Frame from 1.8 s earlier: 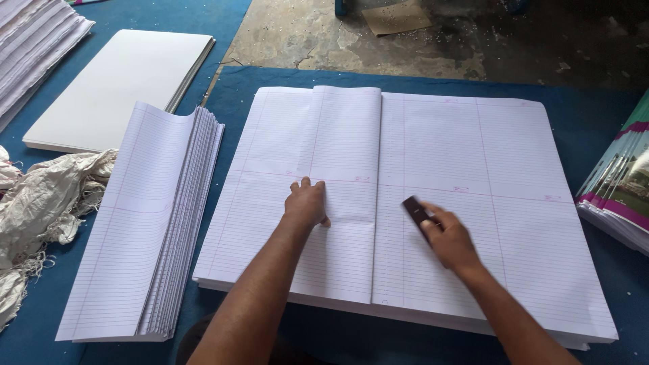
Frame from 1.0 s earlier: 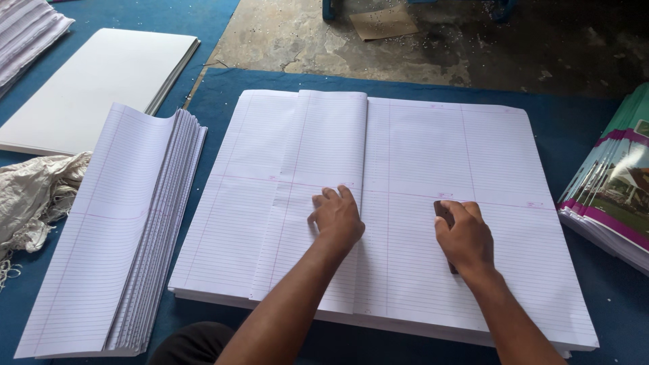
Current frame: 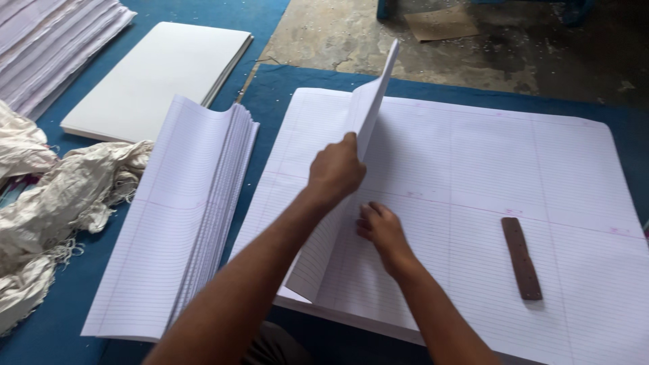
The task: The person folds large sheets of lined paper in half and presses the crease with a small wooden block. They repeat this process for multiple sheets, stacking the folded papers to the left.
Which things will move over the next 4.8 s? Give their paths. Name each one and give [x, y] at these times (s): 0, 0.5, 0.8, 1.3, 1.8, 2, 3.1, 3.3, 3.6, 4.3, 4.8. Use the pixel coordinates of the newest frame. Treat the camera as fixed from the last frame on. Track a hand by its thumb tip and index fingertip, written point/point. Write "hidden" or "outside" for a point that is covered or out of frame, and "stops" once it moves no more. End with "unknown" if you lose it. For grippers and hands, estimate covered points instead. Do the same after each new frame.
dark wooden block: [521, 259] [521, 259] [521, 259] [521, 259] [521, 259] [521, 259] [521, 259] [521, 259] [521, 259] [529, 246] [607, 255]
narrow folded bundle of lined paper: [340, 193] [235, 166] [171, 184] [176, 206] [177, 213] [180, 212] [172, 202] stops
left hand: [354, 160]/[350, 146] [209, 134]/[211, 103] [129, 163]/[130, 134] [151, 205]/[132, 197] [182, 213]/[130, 198] [164, 208]/[133, 197] [198, 188]/[178, 158] [247, 179]/[240, 154] [324, 185]/[324, 165] [455, 225]/[453, 209] [519, 243]/[517, 226]
right hand: [364, 203]/[368, 204] [262, 198]/[279, 190] [204, 218]/[222, 199] [186, 238]/[211, 214] [184, 240]/[221, 206] [190, 235]/[219, 201] [258, 197]/[268, 168] [318, 190]/[324, 168] [384, 199]/[388, 181] [497, 244]/[525, 221] [569, 258]/[586, 238]

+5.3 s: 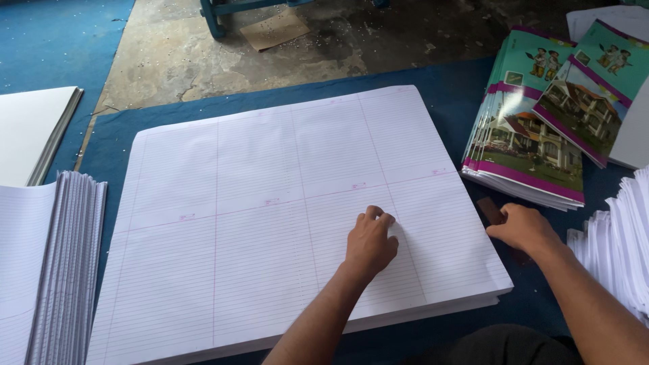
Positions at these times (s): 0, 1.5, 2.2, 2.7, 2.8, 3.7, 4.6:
left hand: [391, 241]/[391, 222] [412, 242]/[417, 216] [412, 241]/[416, 215] [444, 221]/[433, 206] [449, 215]/[438, 203] [390, 161]/[403, 169] [374, 158]/[395, 163]
right hand: [489, 233]/[503, 219] [487, 251]/[495, 240] [485, 260]/[495, 249] [498, 264]/[499, 282] [502, 269]/[502, 289] [459, 292]/[477, 296] [477, 293]/[506, 300]

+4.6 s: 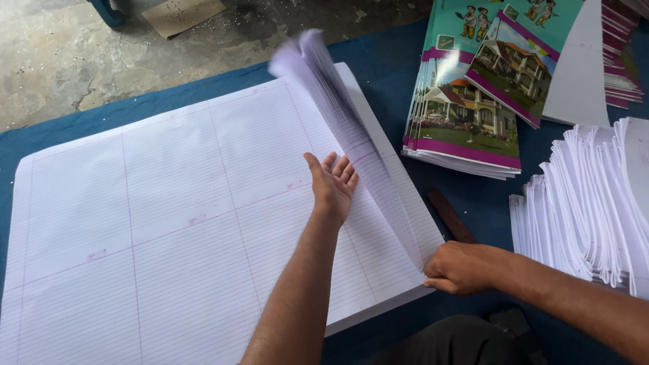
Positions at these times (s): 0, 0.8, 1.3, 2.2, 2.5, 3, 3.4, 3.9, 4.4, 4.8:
left hand: [306, 157]/[334, 156] [359, 154]/[340, 150] [359, 155]/[340, 149] [366, 157]/[358, 152] [365, 159]/[358, 152] [363, 157]/[368, 153] [365, 161]/[371, 165] [362, 159]/[368, 166] [366, 159]/[344, 143] [363, 157]/[347, 147]
right hand: [426, 286]/[453, 289] [424, 286]/[450, 290] [424, 285]/[449, 289] [424, 284]/[448, 289] [424, 285]/[448, 289] [423, 285]/[447, 289] [423, 287]/[449, 290] [415, 261]/[453, 259] [382, 157]/[394, 155] [406, 166]/[404, 173]

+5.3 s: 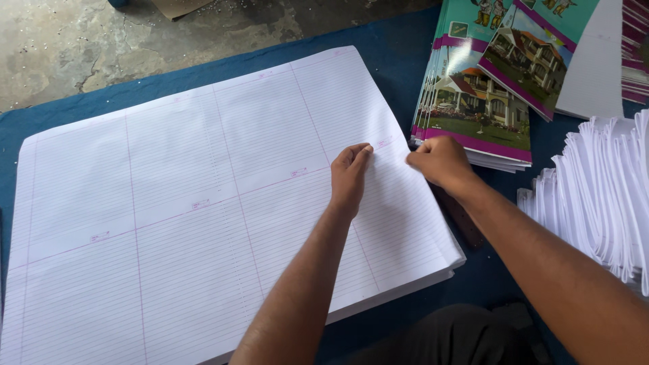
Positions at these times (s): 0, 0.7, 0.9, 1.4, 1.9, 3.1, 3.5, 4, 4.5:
bunch of large lined sheets: [239, 197] [227, 206] [245, 206] [223, 210] [174, 231] [147, 238] stops
left hand: [368, 150]/[369, 150] [287, 170]/[287, 175] [256, 183]/[257, 189] [170, 228]/[172, 232] [85, 260]/[85, 262] [24, 278]/[21, 279] stops
right hand: [408, 161]/[417, 167] [281, 188]/[300, 197] [267, 196]/[282, 191] [256, 214]/[275, 168] [225, 227]/[241, 180] [196, 224]/[212, 184] [200, 209]/[216, 171] [205, 208]/[216, 169] [213, 214]/[215, 178]

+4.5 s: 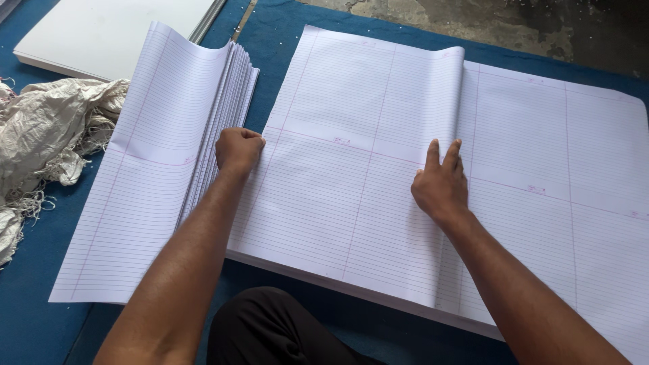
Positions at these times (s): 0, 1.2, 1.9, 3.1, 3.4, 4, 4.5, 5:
dark wooden block: outside outside outside outside outside [519, 227] [503, 241] [500, 190]
left hand: [260, 141]/[259, 140] [393, 203]/[378, 142] [389, 204]/[374, 144] [389, 204]/[372, 146] [390, 204]/[375, 146] [395, 205]/[377, 146] [390, 207]/[380, 146] [392, 204]/[382, 139]
right hand: [420, 170]/[439, 140] [468, 183]/[483, 164] outside outside [646, 255]/[638, 240] [450, 213]/[453, 191] [445, 230]/[447, 213] [449, 182]/[452, 167]

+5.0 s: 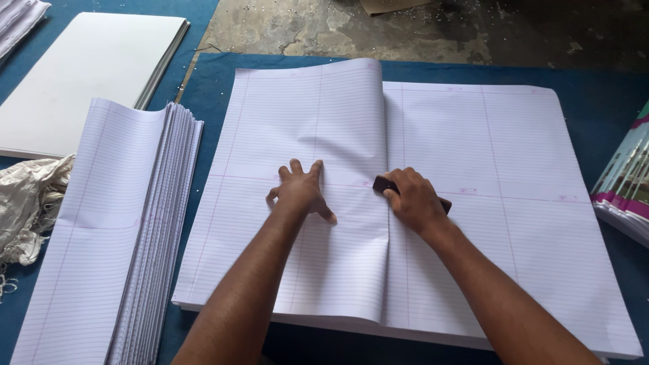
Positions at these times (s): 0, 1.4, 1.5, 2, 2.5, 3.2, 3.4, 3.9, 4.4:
dark wooden block: [411, 195] [406, 103] [405, 100] [402, 90] [406, 111] [405, 168] [405, 181] [405, 222] [408, 254]
left hand: [335, 223]/[320, 163] [335, 223]/[320, 160] [335, 223]/[320, 160] [333, 222]/[318, 160] [332, 222]/[318, 160] [332, 224]/[308, 169] [332, 222]/[306, 183] [332, 224]/[308, 192] [332, 227]/[309, 191]
right hand: [384, 193]/[385, 179] [387, 99]/[394, 90] [387, 96]/[394, 86] [386, 85]/[392, 79] [386, 110]/[391, 100] [381, 169]/[382, 158] [379, 183]/[379, 169] [379, 223]/[378, 208] [381, 258]/[378, 242]

